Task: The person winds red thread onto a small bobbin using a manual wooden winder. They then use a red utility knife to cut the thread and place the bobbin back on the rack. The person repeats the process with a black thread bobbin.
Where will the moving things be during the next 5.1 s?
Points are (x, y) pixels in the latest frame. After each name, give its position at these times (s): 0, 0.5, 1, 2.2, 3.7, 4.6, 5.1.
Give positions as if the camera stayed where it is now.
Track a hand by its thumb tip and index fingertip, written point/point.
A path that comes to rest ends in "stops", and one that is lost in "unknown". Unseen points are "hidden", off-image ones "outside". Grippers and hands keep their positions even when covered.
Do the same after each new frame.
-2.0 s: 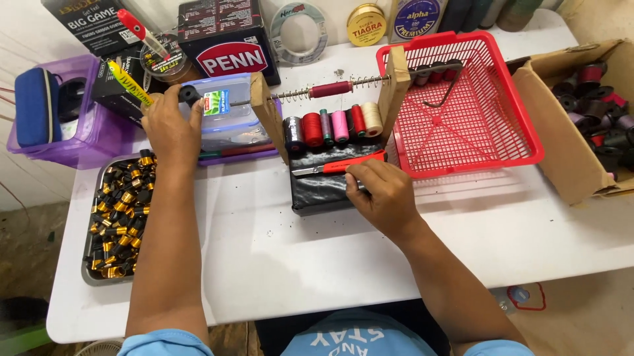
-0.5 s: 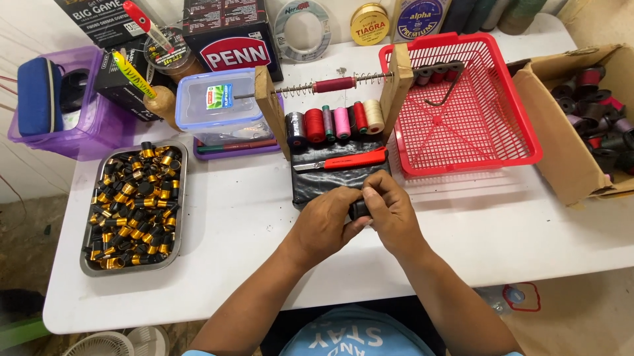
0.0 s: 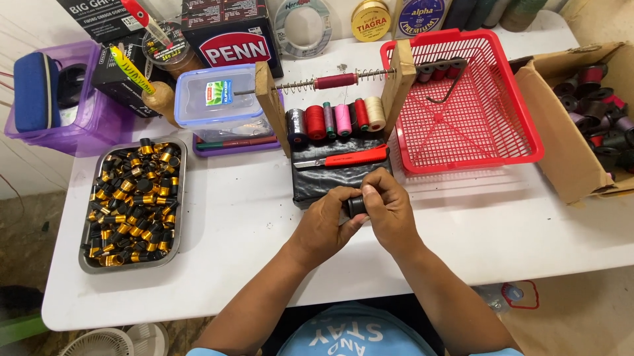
small black bobbin: (356, 206) (353, 206) (351, 204) (347, 202) (345, 190) (353, 199) (402, 158)
left hand: (368, 216)/(357, 194) (363, 215)/(352, 196) (360, 214)/(350, 194) (356, 210)/(347, 194) (352, 201)/(342, 179) (357, 211)/(352, 185) (340, 127)/(338, 115)
right hand: (367, 185)/(363, 196) (368, 188)/(363, 198) (364, 188)/(359, 196) (362, 184)/(357, 193) (365, 181)/(353, 160) (359, 208)/(355, 186) (406, 170)/(406, 146)

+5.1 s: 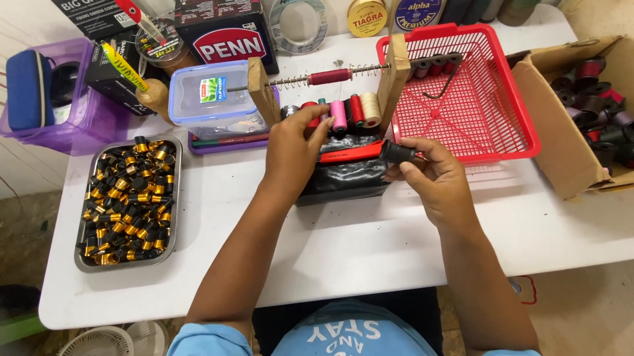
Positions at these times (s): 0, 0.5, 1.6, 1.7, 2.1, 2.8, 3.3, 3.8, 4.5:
small black bobbin: (397, 153) (389, 157) (358, 157) (356, 158) (356, 160) (358, 170) (349, 173) stops
left hand: (334, 122)/(333, 110) (349, 122)/(349, 118) (355, 150)/(357, 147) (356, 150)/(357, 147) (356, 150)/(358, 147) (355, 162)/(357, 157) (346, 167)/(349, 163) stops
right hand: (401, 166)/(401, 141) (395, 166)/(393, 145) (364, 160)/(352, 145) (358, 166)/(351, 147) (353, 173)/(351, 149) (351, 179)/(351, 158) (349, 183)/(343, 164) stops

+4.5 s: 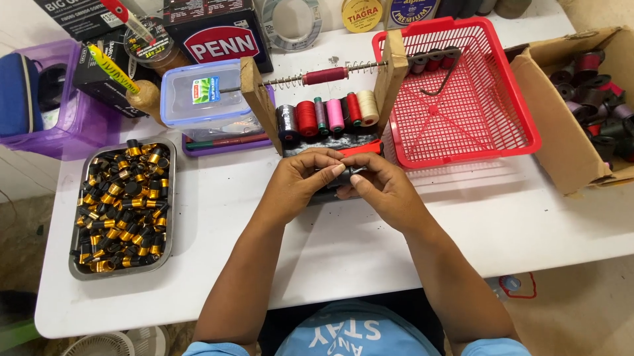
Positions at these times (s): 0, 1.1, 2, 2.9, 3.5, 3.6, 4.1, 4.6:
small black bobbin: (348, 176) (349, 177) (344, 179) (360, 200) (397, 145) (399, 141) (392, 128) (371, 148)
left hand: (340, 169)/(342, 164) (344, 170)/(346, 164) (334, 158)/(344, 159) (341, 158)/(350, 124) (355, 179)/(365, 156) (355, 180)/(366, 157) (366, 189)/(375, 175) (370, 188)/(372, 183)
right hand: (351, 182)/(341, 165) (346, 189)/(345, 169) (347, 187)/(349, 169) (362, 214)/(368, 192) (396, 156)/(416, 136) (401, 153)/(419, 131) (394, 137)/(408, 119) (371, 159)/(379, 141)

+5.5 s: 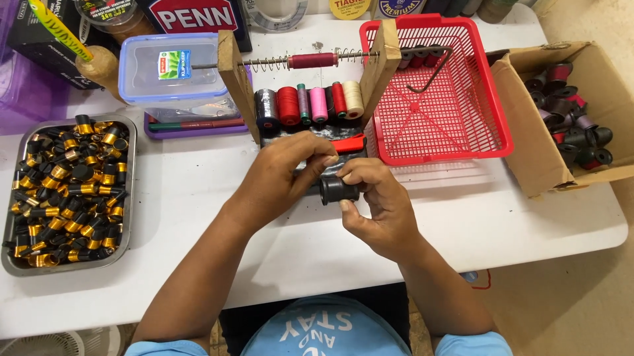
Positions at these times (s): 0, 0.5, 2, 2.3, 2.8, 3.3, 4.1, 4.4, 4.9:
small black bobbin: (339, 189) (362, 160) (336, 191) (348, 169) (350, 165) (347, 167) (333, 181) (329, 194) (345, 169)
left hand: (333, 155)/(339, 154) (346, 192)/(352, 182) (326, 171)/(329, 169) (341, 192)/(342, 190) (344, 194)/(346, 187) (343, 195)/(338, 191) (319, 158)/(321, 155) (318, 154)/(321, 153) (334, 191)/(331, 187)
right hand: (341, 204)/(346, 181) (364, 173)/(380, 153) (339, 205)/(343, 185) (348, 183)/(359, 162) (348, 178)/(357, 159) (345, 179)/(353, 158) (334, 192)/(336, 174) (330, 204)/(330, 184) (345, 180)/(353, 160)

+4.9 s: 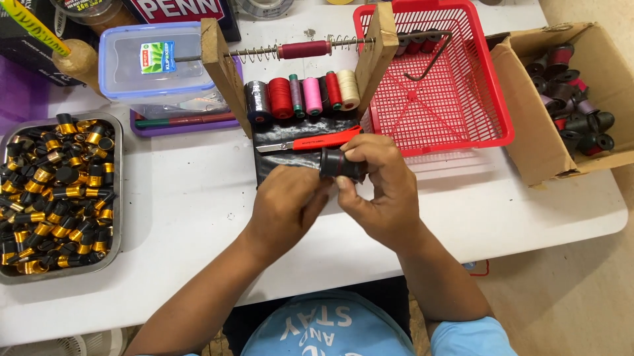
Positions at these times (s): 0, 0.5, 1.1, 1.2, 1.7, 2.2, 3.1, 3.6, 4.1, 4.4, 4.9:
small black bobbin: (342, 165) (325, 188) (321, 181) (323, 171) (325, 158) (321, 160) (313, 170) (311, 171) (308, 173) (308, 173) (318, 169)
left hand: (331, 187)/(328, 183) (312, 180)/(317, 175) (311, 167)/(318, 166) (313, 169)/(322, 169) (320, 182)/(323, 175) (309, 178)/(311, 177) (303, 172)/(299, 171) (298, 166)/(301, 168) (297, 166)/(301, 171) (297, 166)/(300, 171) (304, 173)/(301, 175)
right hand: (342, 176)/(350, 155) (321, 196)/(319, 178) (325, 193)/(328, 172) (327, 186)/(332, 163) (327, 167)/(334, 148) (321, 171)/(325, 151) (314, 177)/(314, 156) (294, 171)/(309, 142) (290, 173)/(304, 144) (291, 173)/(305, 144) (322, 175)/(312, 147)

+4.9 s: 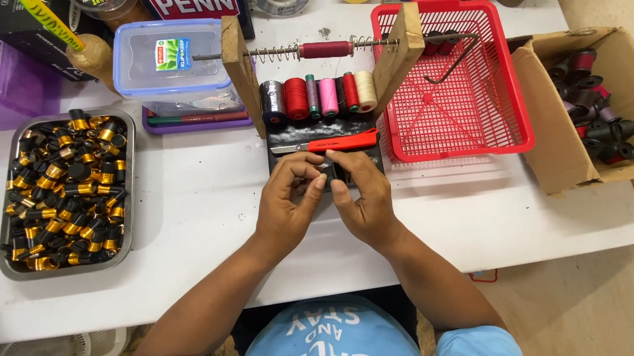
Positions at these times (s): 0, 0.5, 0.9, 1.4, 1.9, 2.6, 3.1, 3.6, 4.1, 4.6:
small black bobbin: (335, 174) (335, 177) (346, 174) (352, 172) (356, 170) (367, 164) (364, 164) (361, 161) stops
left hand: (321, 178)/(317, 179) (330, 193)/(306, 166) (221, 153)/(217, 147) (179, 144)/(166, 127) (205, 146)/(202, 147) (202, 22)/(179, 13) (210, 16)/(190, 11) (231, 15)/(211, 20) (229, 20)/(207, 13) (241, 22)/(207, 21)
right hand: (340, 180)/(329, 152) (340, 179)/(336, 158) (354, 176)/(349, 155) (360, 171)/(356, 151) (366, 170)/(359, 150) (376, 165)/(371, 147) (371, 166)/(369, 149) (366, 163)/(365, 146) stops

